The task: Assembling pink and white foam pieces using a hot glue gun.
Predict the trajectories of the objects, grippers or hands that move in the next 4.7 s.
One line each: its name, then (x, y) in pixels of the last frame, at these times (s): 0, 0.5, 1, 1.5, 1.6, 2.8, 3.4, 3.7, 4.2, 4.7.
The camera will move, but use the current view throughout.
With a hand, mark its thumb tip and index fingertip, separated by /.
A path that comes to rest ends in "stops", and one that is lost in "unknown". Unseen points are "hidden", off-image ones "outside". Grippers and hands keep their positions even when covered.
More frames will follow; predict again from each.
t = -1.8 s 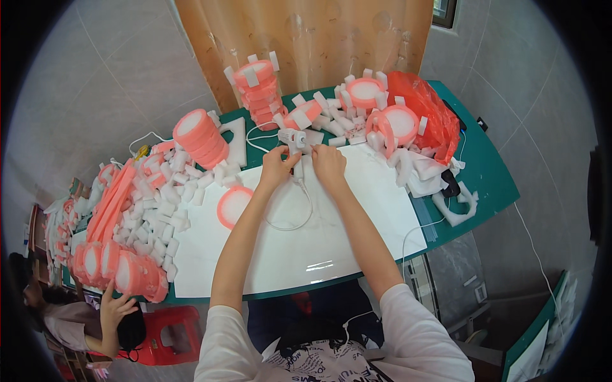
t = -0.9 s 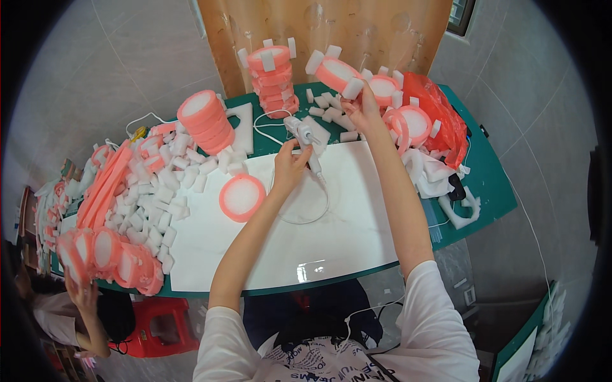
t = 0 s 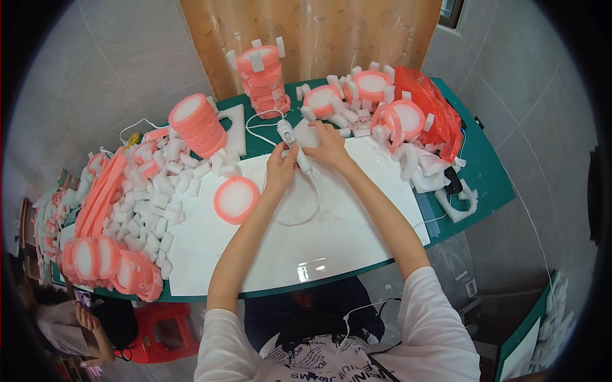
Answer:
white hot glue gun: (290, 139) (270, 141) (261, 149) (248, 152) (247, 152) (269, 156) (267, 154) (264, 153) (262, 152) (276, 150)
pink foam disc with white tabs: (322, 99) (322, 99) (324, 96) (319, 95) (318, 94) (308, 88) (310, 93) stops
left hand: (293, 146)/(294, 145) (275, 148)/(280, 143) (257, 156)/(272, 145) (255, 159)/(255, 149) (255, 159)/(256, 150) (277, 165)/(279, 163) (275, 162)/(276, 159) (272, 160)/(275, 158) (270, 158)/(274, 156) (288, 161)/(284, 154)
right hand: (302, 152)/(313, 125) (311, 143)/(314, 125) (330, 115)/(331, 103) (334, 108)/(328, 96) (334, 105)/(327, 94) (322, 91)/(322, 87) (322, 100)/(321, 86) (322, 116)/(328, 110) (311, 134)/(316, 131) (311, 181)/(307, 158)

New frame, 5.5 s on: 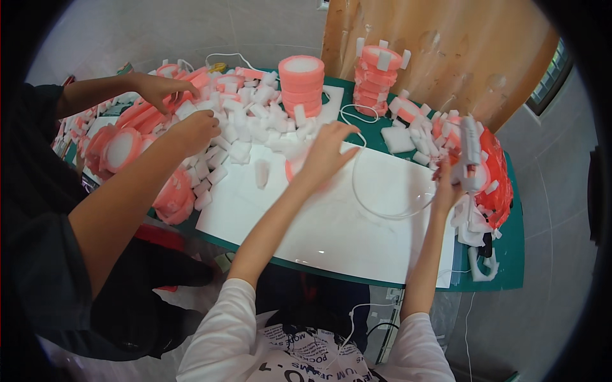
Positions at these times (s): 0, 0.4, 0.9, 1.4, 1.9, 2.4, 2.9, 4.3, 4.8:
white hot glue gun: (469, 153) (483, 161) (475, 158) (463, 153) (457, 150) (436, 147) (403, 158) (359, 206) (356, 205)
small white foam block: hidden hidden (314, 161) (314, 161) (311, 147) hidden hidden hidden hidden
left hand: (358, 153)/(358, 138) (325, 161)/(325, 154) (298, 206)/(305, 155) (273, 167)/(271, 138) (302, 162)/(307, 143) (321, 163)/(325, 132) (327, 168)/(325, 142) stops
right hand: (443, 157)/(448, 152) (459, 160)/(462, 153) (451, 159)/(455, 152) (442, 157)/(445, 151) (438, 157)/(442, 151) (420, 160)/(423, 153) (395, 177)/(395, 168) (371, 222)/(374, 214) (371, 221)/(374, 214)

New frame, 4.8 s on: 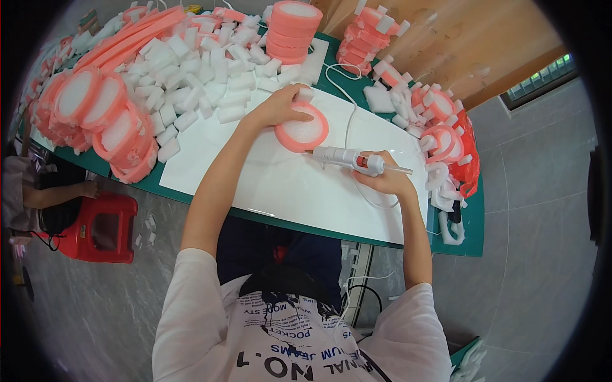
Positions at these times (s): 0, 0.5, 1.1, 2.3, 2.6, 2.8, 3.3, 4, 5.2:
white hot glue gun: (345, 159) (346, 158) (347, 163) (387, 96) (379, 93) stops
small white foam block: (241, 82) (241, 82) (241, 82) (241, 82) (241, 82) (241, 82) (241, 74) (327, 106) (310, 159)
left hand: (310, 120)/(309, 91) (311, 121)/(309, 92) (309, 120)/(308, 92) (309, 120)/(310, 91) (315, 112)/(311, 82) (313, 92)/(311, 77) (248, 87)/(254, 76) (328, 118)/(337, 92) (312, 118)/(311, 86)
right hand: (355, 177)/(358, 170) (357, 177)/(356, 167) (357, 180)/(360, 174) (377, 105)/(378, 111) (371, 102)/(379, 103) (372, 111)/(385, 105) (408, 152)/(416, 143) (326, 119)/(334, 102) (314, 165)/(314, 153)

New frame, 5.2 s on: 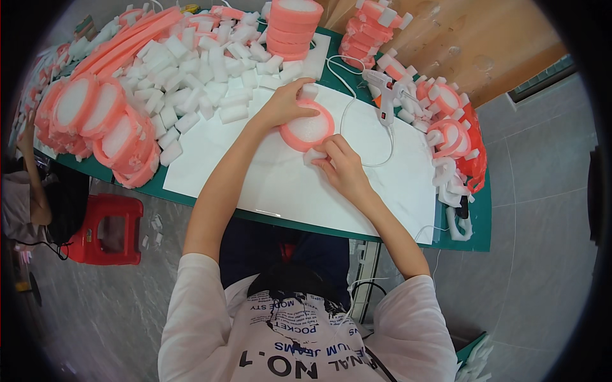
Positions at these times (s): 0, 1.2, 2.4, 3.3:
left hand: (315, 114)/(313, 81) (312, 116)/(306, 89) stops
right hand: (318, 163)/(318, 151) (310, 160)/(317, 149) (305, 161)/(308, 144) (304, 161)/(307, 141)

